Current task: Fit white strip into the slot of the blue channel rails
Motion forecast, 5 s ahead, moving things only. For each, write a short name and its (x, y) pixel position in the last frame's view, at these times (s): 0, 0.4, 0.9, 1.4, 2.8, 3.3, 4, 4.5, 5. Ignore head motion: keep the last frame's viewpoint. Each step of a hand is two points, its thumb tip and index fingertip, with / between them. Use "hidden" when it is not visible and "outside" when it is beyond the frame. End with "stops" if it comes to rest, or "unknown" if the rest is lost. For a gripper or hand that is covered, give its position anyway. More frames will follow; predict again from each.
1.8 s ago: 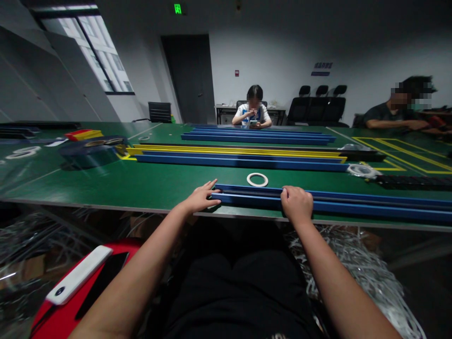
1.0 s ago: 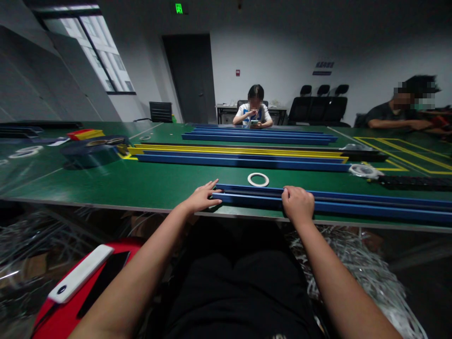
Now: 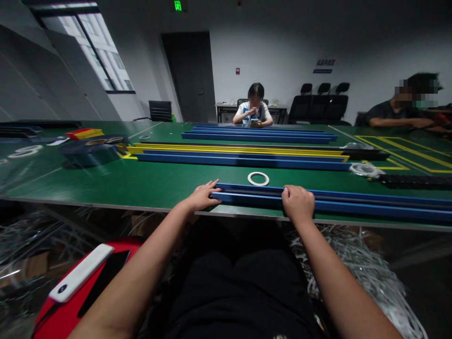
thin white backing strip: hidden hidden hidden hidden hidden hidden hidden (216, 189) (230, 188)
left hand: (221, 202)/(223, 190) (219, 202)/(223, 192) (220, 202)/(222, 191) (220, 203)/(224, 193) (216, 189)/(215, 191) (217, 190)/(215, 191) (217, 190)/(215, 192) (216, 189)/(215, 190) (218, 185)/(215, 187)

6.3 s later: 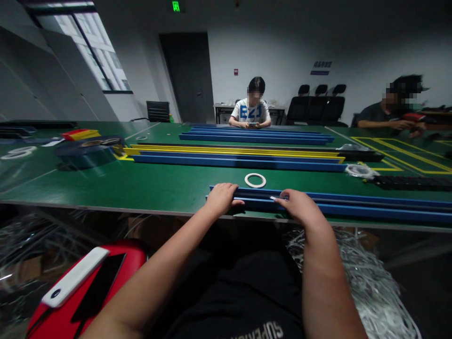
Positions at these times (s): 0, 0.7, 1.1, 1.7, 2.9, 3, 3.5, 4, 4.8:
long blue channel rail: (328, 204) (303, 206) (301, 206) (258, 205) (227, 201) (220, 201) (186, 198) (186, 199) (177, 199)
thin white backing strip: (275, 199) (293, 188) (291, 193) (265, 201) (289, 192) (290, 195) (270, 200) (273, 200) (296, 197)
left hand: (244, 203)/(238, 188) (229, 204)/(226, 184) (269, 209)/(260, 190) (212, 205)/(210, 189) (245, 205)/(237, 193) (237, 205)/(230, 192) (193, 195)/(192, 187) (225, 192)/(226, 191) (248, 206)/(240, 193)
right hand: (275, 198)/(280, 199) (300, 175)/(298, 181) (288, 181)/(289, 187) (276, 205)/(275, 204) (290, 181)/(289, 184) (292, 179)/(291, 183) (277, 205)/(277, 204) (281, 205)/(278, 203) (301, 174)/(298, 178)

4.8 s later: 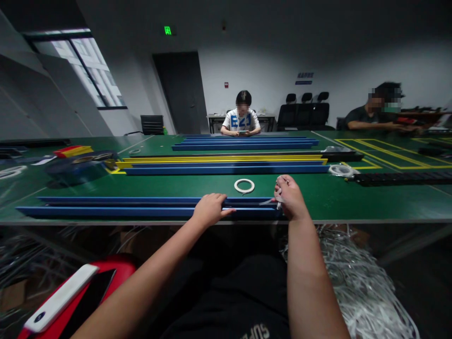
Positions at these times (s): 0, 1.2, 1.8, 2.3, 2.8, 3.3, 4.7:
long blue channel rail: (166, 208) (140, 209) (135, 210) (130, 208) (134, 208) (132, 209) (235, 205)
thin white backing strip: (277, 199) (272, 205) (355, 198) hidden hidden hidden hidden
left hand: (235, 210)/(227, 199) (211, 207)/(208, 197) (211, 207)/(208, 197) (212, 208)/(208, 196) (212, 208)/(208, 197) (211, 209)/(209, 196) (213, 198)/(211, 194)
right hand: (278, 177)/(278, 181) (273, 201)/(272, 201) (351, 198)/(352, 195) unknown

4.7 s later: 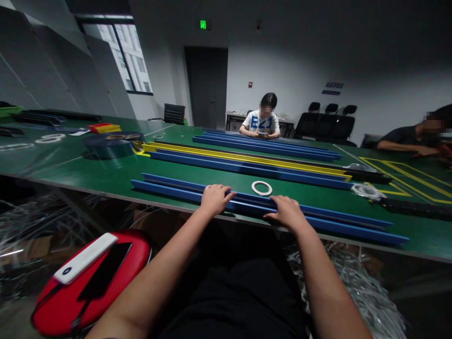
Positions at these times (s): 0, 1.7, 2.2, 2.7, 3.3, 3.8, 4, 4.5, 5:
long blue channel rail: (254, 205) (353, 183) (417, 119) (326, 169) (268, 201) (288, 213) (287, 212) (277, 210) (291, 213)
left hand: (235, 195)/(232, 190) (244, 211)/(235, 188) (280, 241)/(275, 196) (265, 228)/(280, 211) (213, 194)/(217, 172) (227, 210)/(224, 191) (229, 214)/(228, 193) (244, 214)/(240, 193) (258, 214)/(258, 197)

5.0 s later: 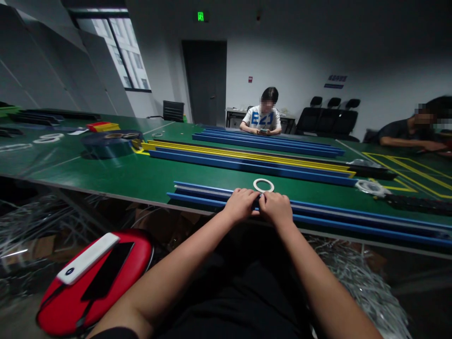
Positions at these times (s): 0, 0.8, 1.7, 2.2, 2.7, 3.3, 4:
long blue channel rail: (293, 213) (313, 212) (328, 214) (341, 217) (340, 219) stops
left hand: (260, 213)/(260, 197) (227, 207)/(225, 191) (236, 209)/(239, 191) (222, 198)/(223, 193) stops
right hand: (261, 197)/(264, 200) (281, 197)/(282, 200) (285, 198)/(286, 200) stops

